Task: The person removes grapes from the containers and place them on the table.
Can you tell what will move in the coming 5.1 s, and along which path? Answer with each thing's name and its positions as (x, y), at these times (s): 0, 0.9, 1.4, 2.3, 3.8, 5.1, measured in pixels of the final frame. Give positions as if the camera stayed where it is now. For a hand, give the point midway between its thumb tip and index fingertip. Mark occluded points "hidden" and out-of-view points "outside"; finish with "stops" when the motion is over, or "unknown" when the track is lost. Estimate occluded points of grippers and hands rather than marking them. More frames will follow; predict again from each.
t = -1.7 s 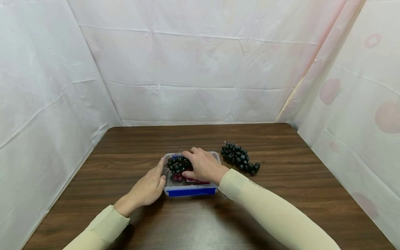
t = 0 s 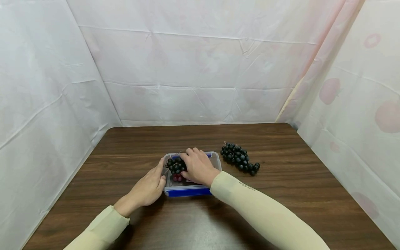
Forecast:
bunch of black grapes: (179, 165) (179, 165) (179, 165) (180, 163) (187, 155) (197, 148)
right hand: (179, 166) (179, 164) (179, 165) (179, 163) (188, 157) (197, 150)

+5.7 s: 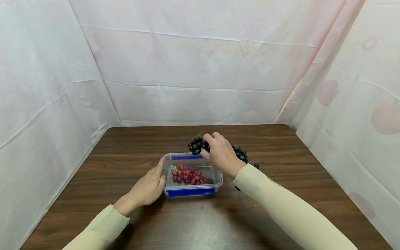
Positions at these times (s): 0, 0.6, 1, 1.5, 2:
bunch of black grapes: (200, 146) (204, 144) (208, 143) (213, 141) (218, 141)
right hand: (201, 147) (206, 145) (211, 145) (216, 144) (221, 143)

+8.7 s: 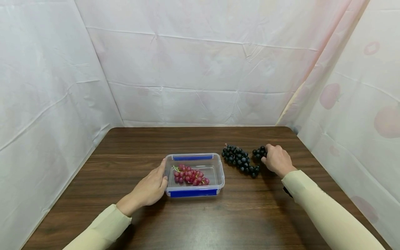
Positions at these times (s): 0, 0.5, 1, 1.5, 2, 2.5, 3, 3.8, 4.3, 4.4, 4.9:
bunch of black grapes: (262, 153) (262, 154) (262, 155) (271, 161) stops
right hand: (264, 154) (266, 155) (266, 154) (264, 152) (258, 150) (253, 149) (247, 150) (238, 152) (232, 154) (231, 154) (225, 156)

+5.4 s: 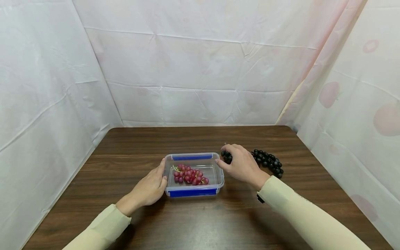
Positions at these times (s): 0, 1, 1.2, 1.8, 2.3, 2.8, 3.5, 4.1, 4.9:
right hand: (218, 157) (201, 162) (198, 163) (194, 166) (192, 166) (190, 167) (189, 171) (188, 174) (189, 180)

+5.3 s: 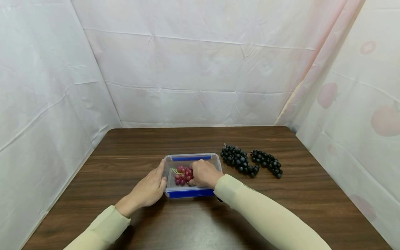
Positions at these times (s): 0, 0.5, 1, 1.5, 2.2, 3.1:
bunch of red grapes: (186, 176) (187, 174) (190, 168) (194, 165) (197, 163) hidden
right hand: (189, 179) (189, 179) (190, 172) (193, 169) (196, 166) unknown

